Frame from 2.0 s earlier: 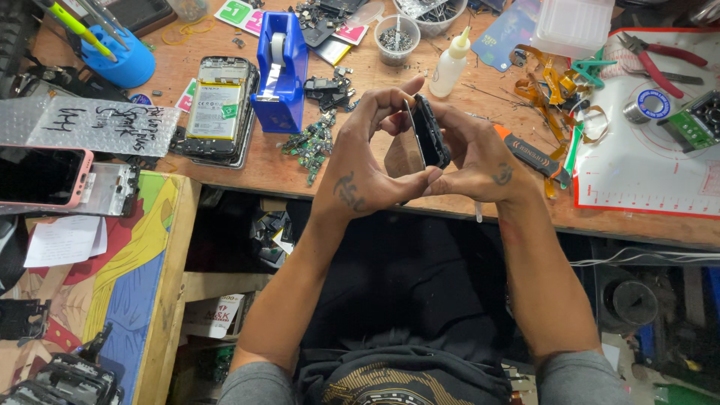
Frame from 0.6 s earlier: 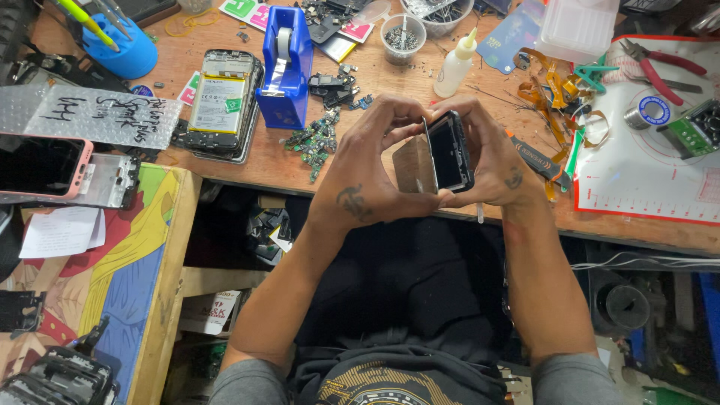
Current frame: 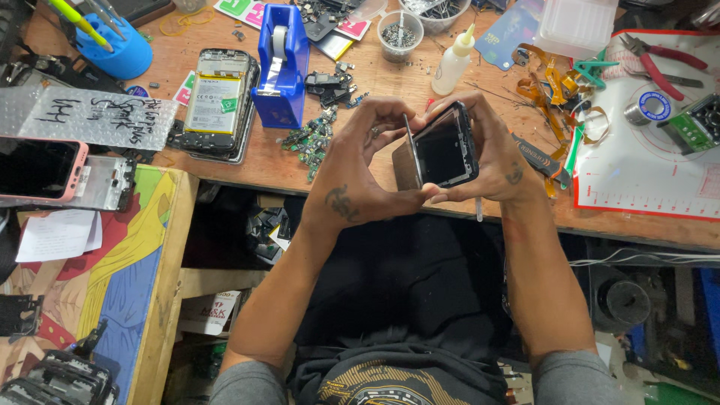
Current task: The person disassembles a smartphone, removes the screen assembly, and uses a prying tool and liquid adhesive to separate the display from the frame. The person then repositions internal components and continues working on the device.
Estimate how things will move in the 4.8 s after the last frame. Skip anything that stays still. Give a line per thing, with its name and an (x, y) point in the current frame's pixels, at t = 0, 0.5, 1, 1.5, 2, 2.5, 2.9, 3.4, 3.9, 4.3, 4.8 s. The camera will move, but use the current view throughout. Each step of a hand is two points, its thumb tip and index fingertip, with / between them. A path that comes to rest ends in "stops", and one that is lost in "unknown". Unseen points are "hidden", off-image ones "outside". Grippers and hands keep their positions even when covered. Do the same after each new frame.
black smartphone frame: (446, 149) (442, 149) (443, 152) (442, 152) (444, 150) (446, 148) (443, 149) (444, 157) (450, 157) (469, 152) (490, 162)
display panel with orange flex cable: (408, 158) (405, 156) (396, 163) (396, 161) (397, 159) (393, 164) (390, 164) (384, 175) (381, 177) (371, 178) (333, 173)
left hand: (437, 195)/(409, 112) (425, 193)/(400, 116) (418, 196)/(390, 120) (417, 198)/(399, 112) (413, 194)/(403, 107) (405, 195)/(395, 108) (401, 198)/(386, 110) (399, 213)/(380, 126) (396, 213)/(371, 130) (392, 217)/(350, 134) (304, 206)/(265, 123)
right hand: (429, 200)/(440, 117) (433, 202)/(442, 118) (432, 203)/(446, 117) (434, 205)/(446, 117) (435, 199)/(441, 112) (437, 196)/(472, 106) (432, 199)/(449, 106) (431, 206)/(457, 114) (429, 198)/(477, 116) (448, 188)/(503, 119) (506, 186)/(544, 124)

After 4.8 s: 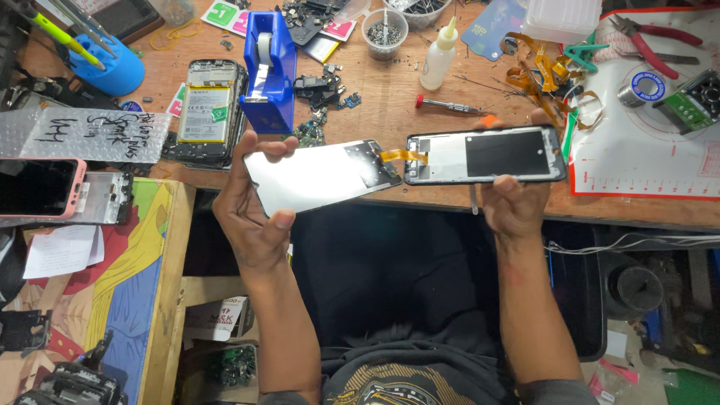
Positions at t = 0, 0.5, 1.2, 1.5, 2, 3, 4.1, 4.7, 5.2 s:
black smartphone frame: (484, 156) (481, 168) (435, 166) (426, 160) (426, 160) (426, 160) (416, 171) (404, 158) (397, 161)
display panel with orange flex cable: (321, 177) (266, 203) (301, 236) (346, 239) (502, 285) (541, 369) hidden hidden hidden
metal tweezers: (474, 196) (474, 196) (474, 196) (474, 196) (474, 196) (474, 196) (474, 196) (482, 146) (478, 149)
left hand: (293, 211)/(252, 132) (239, 251)/(185, 180) (250, 281)/(224, 187) (287, 277)/(296, 179) (459, 262)/(467, 203) (370, 189)/(368, 167) (395, 209)/(392, 144) (404, 206)/(376, 143) (430, 226)/(381, 170)
right hand: (497, 180)/(535, 115) (470, 191)/(543, 147) (426, 197)/(483, 141) (444, 226)/(484, 177) (534, 330)/(535, 329) (540, 373)/(539, 373) (454, 192)/(471, 157) (492, 172)/(494, 154) (490, 162)/(495, 160)

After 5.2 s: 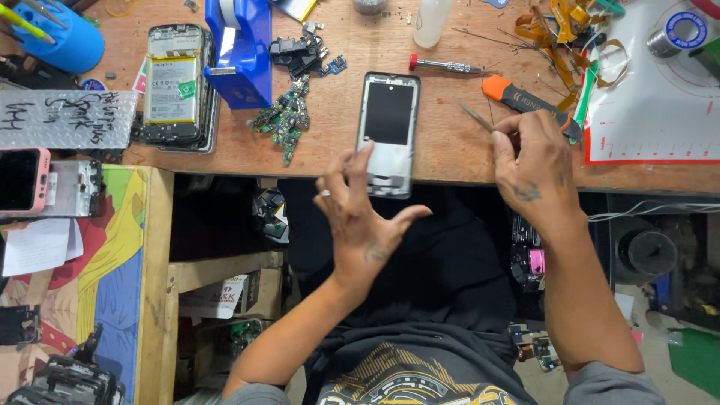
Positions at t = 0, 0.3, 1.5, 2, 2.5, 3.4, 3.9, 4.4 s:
black smartphone frame: (388, 133) (411, 136) (379, 131) (380, 131) (380, 142) stops
metal tweezers: (484, 124) (503, 109) (522, 132) (485, 154) (474, 177) (466, 171) (470, 164) (465, 166)
left hand: (427, 209)/(369, 148) (424, 190)/(417, 159) (420, 158)/(404, 157) (435, 147)/(427, 119) (435, 150)/(412, 99) stops
right hand: (498, 130)/(504, 127) (510, 128)/(500, 121) (506, 149)/(521, 137) (474, 144)/(473, 135) (458, 160)/(471, 160) (454, 150)/(463, 153) stops

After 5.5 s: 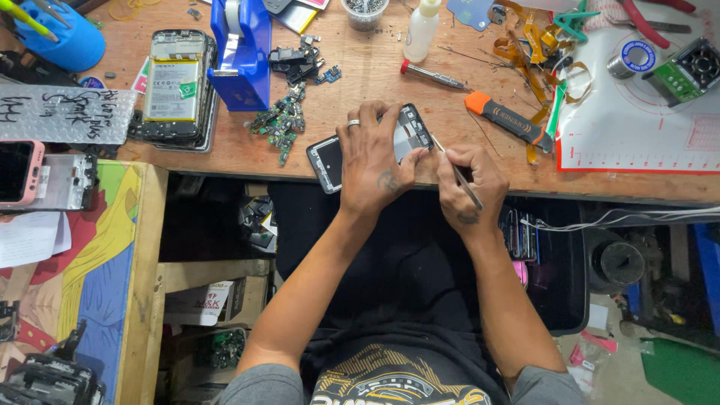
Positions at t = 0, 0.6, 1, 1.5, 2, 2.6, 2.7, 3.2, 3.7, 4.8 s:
black smartphone frame: (370, 149) (369, 147) (369, 147) (370, 147) (369, 147) (369, 148) (368, 147) (368, 147) (369, 147) (391, 137)
metal tweezers: (457, 171) (449, 161) (467, 149) (458, 167) (454, 168) (452, 168) (450, 163) (456, 155) (455, 160) (474, 182)
left hand: (422, 156)/(398, 106) (419, 155)/(396, 105) (422, 153)/(397, 105) (422, 153)/(397, 105) (422, 153)/(397, 104) (421, 155)/(398, 104) (421, 155)/(398, 105) (422, 152)/(397, 103) (421, 154)/(398, 104) (390, 135)/(386, 133)
right hand: (442, 149)/(450, 151) (432, 142)/(439, 144) (440, 141)/(446, 141) (440, 148)/(450, 148) (440, 148)/(448, 149) (436, 145)/(445, 146) (434, 142)/(442, 144) (435, 140)/(440, 139) (435, 142)/(438, 139) (465, 180)/(462, 167)

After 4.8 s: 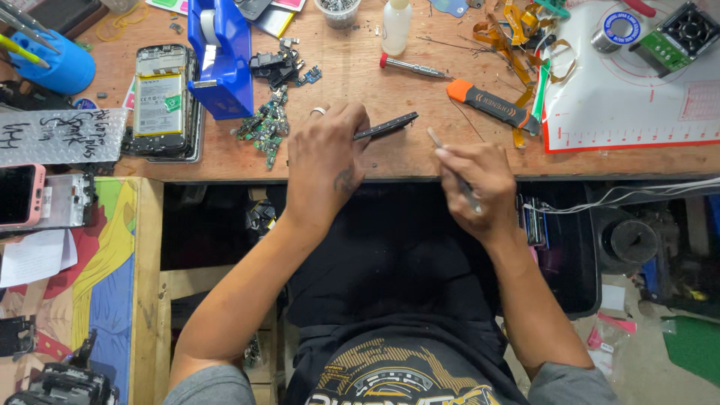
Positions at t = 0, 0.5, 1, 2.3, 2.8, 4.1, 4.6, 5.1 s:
black smartphone frame: (366, 134) (363, 137) (345, 136) (345, 136) (354, 141) (352, 155) stops
metal tweezers: (456, 172) (478, 176) (485, 206) (467, 177) (479, 176) (432, 167) (449, 146) (433, 163)
left hand: (365, 132)/(361, 130) (357, 117)/(357, 97) (425, 203)/(418, 199) (413, 202)/(406, 199) (400, 156)/(376, 99) (404, 162)/(377, 114) stops
right hand: (447, 170)/(441, 157) (458, 170)/(459, 163) (462, 210)/(457, 202) (451, 172)/(453, 158) (462, 165)/(476, 165) (419, 150)/(428, 156) (429, 134)/(439, 140) (418, 147)/(430, 151)

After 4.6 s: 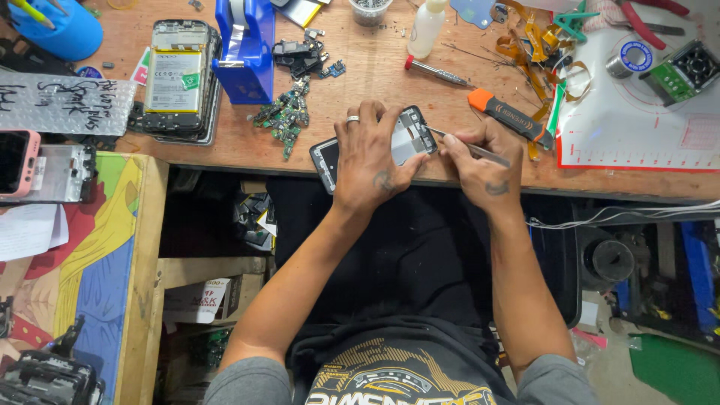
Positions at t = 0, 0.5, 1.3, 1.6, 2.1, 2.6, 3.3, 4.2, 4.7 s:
metal tweezers: (469, 147) (453, 163) (461, 147) (475, 150) (460, 160) (452, 153) (478, 150) (477, 143) (444, 155)
left hand: (423, 160)/(401, 108) (423, 161)/(401, 108) (423, 160)/(399, 108) (425, 161)/(399, 106) (423, 160)/(399, 106) (424, 160)/(400, 106) (417, 135)/(425, 111) (414, 110)/(413, 110) (412, 108)/(408, 107)
right hand: (450, 134)/(460, 141) (439, 147)/(451, 151) (443, 135)/(453, 139) (454, 137)/(466, 143) (444, 141)/(455, 148) (438, 136)/(449, 141) (461, 137)/(474, 140) (460, 133)/(457, 123) (418, 154)/(427, 139)

